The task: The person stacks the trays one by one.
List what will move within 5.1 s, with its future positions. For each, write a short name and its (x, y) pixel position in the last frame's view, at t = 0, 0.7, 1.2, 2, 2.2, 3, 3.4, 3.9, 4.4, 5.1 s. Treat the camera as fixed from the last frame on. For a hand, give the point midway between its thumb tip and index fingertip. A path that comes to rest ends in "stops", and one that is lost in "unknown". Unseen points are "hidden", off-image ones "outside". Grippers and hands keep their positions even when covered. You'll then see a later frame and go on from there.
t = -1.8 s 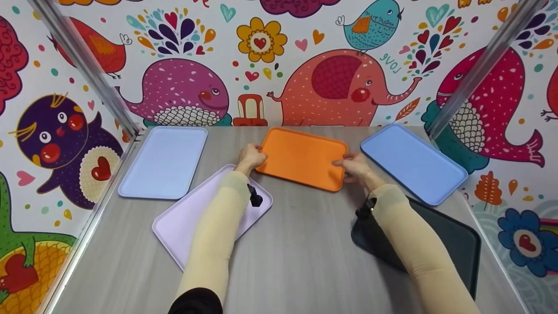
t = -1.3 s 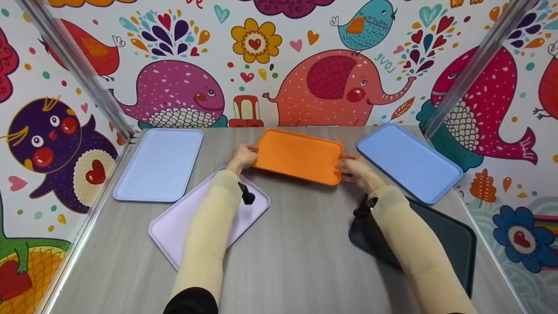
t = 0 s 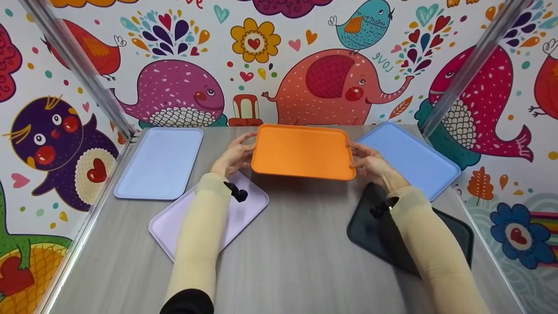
orange tray: (303, 152) (302, 147) (302, 142) (306, 140) (306, 138) (302, 144) (296, 148) (295, 148) (298, 149) (297, 157)
left hand: (257, 142) (255, 145) (256, 147) (262, 148) (263, 148) (252, 136) (259, 140) (263, 147) (267, 155) (267, 164)
right hand: (347, 157) (350, 151) (344, 155) (325, 158) (326, 157) (335, 153) (334, 152) (331, 146) (329, 148) (324, 158)

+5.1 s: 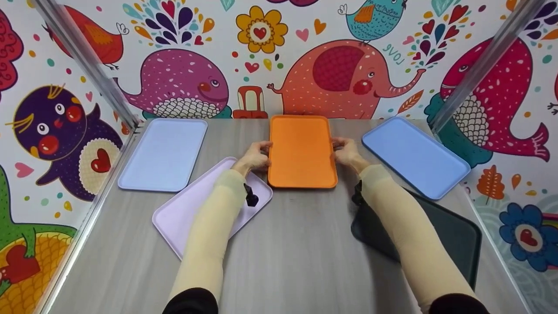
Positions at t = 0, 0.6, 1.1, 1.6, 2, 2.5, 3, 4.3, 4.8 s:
orange tray: (302, 151) (304, 148) (304, 148) (313, 148) stops
lilac pink tray: (211, 208) (211, 208) (211, 208) (211, 208) (211, 208) (211, 208) (211, 208) (220, 207) (220, 195)
left hand: (271, 158) (272, 157) (272, 157) (257, 157) (239, 163) (208, 184) (177, 200) (159, 214) (160, 199)
right hand: (330, 153) (332, 152) (332, 151) (321, 151) (302, 163) (278, 182) (267, 190) (266, 193) (266, 178)

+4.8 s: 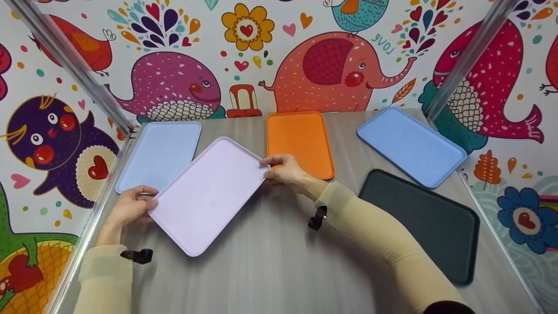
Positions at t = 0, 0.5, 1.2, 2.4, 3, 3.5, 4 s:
lilac pink tray: (208, 194) (213, 179) (223, 152) (240, 143) (264, 133) (285, 136) (296, 142)
left hand: (158, 202) (165, 189) (175, 170) (208, 144) (232, 137) (255, 143) (264, 148)
right hand: (261, 175) (265, 155) (253, 159) (276, 142) (298, 135) (318, 136) (326, 145)

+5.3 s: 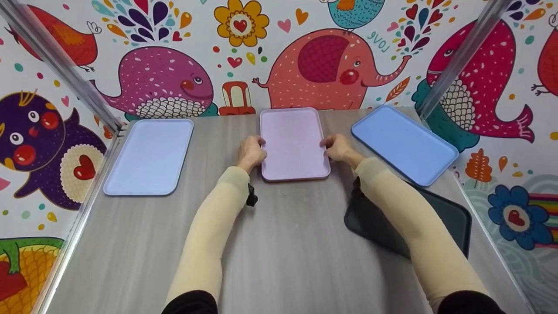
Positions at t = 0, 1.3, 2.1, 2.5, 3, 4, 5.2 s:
lilac pink tray: (294, 144) (277, 148) stops
black tray: (405, 221) (405, 221) (405, 221) (405, 221) (409, 223) (403, 206) (372, 138)
left hand: (263, 152) (301, 155) (327, 174) (348, 194) (354, 201) (349, 188) (330, 142)
right hand: (323, 155) (355, 167) (424, 182) (445, 201) unknown

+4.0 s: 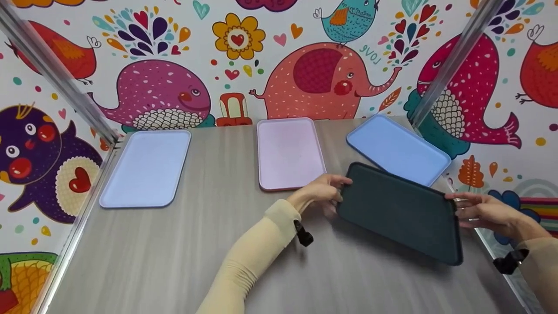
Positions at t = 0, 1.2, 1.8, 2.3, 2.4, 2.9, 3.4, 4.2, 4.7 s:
black tray: (400, 212) (368, 146) (351, 142) (345, 142) (343, 142) (339, 150) (322, 150) (292, 149) (292, 152)
left hand: (347, 196) (326, 150) (326, 153) (314, 152) (311, 152) (302, 155) (284, 149) (258, 150) (259, 153)
right hand: (448, 208) (422, 157) (401, 155) (389, 158) (386, 159) (375, 143) (355, 149) (324, 154) (321, 157)

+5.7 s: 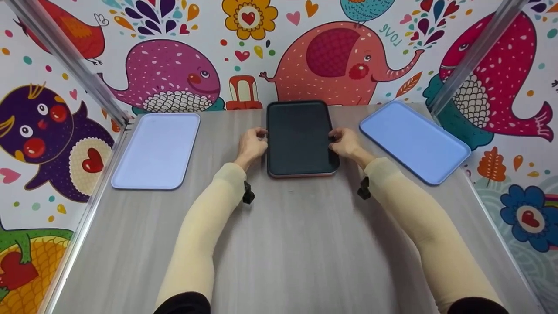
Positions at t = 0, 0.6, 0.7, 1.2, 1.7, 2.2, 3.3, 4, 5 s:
pale blue tray: (158, 150) (158, 150) (158, 150) (158, 150) (158, 150) (158, 150) (165, 151) (171, 145) (197, 134)
left hand: (265, 140) (236, 135) (229, 136) (180, 140) (143, 156) (136, 161) (131, 170) (132, 159) (160, 145)
right hand: (330, 145) (297, 135) (288, 136) (244, 148) (208, 154) (196, 160) (199, 166) (207, 156) (236, 133)

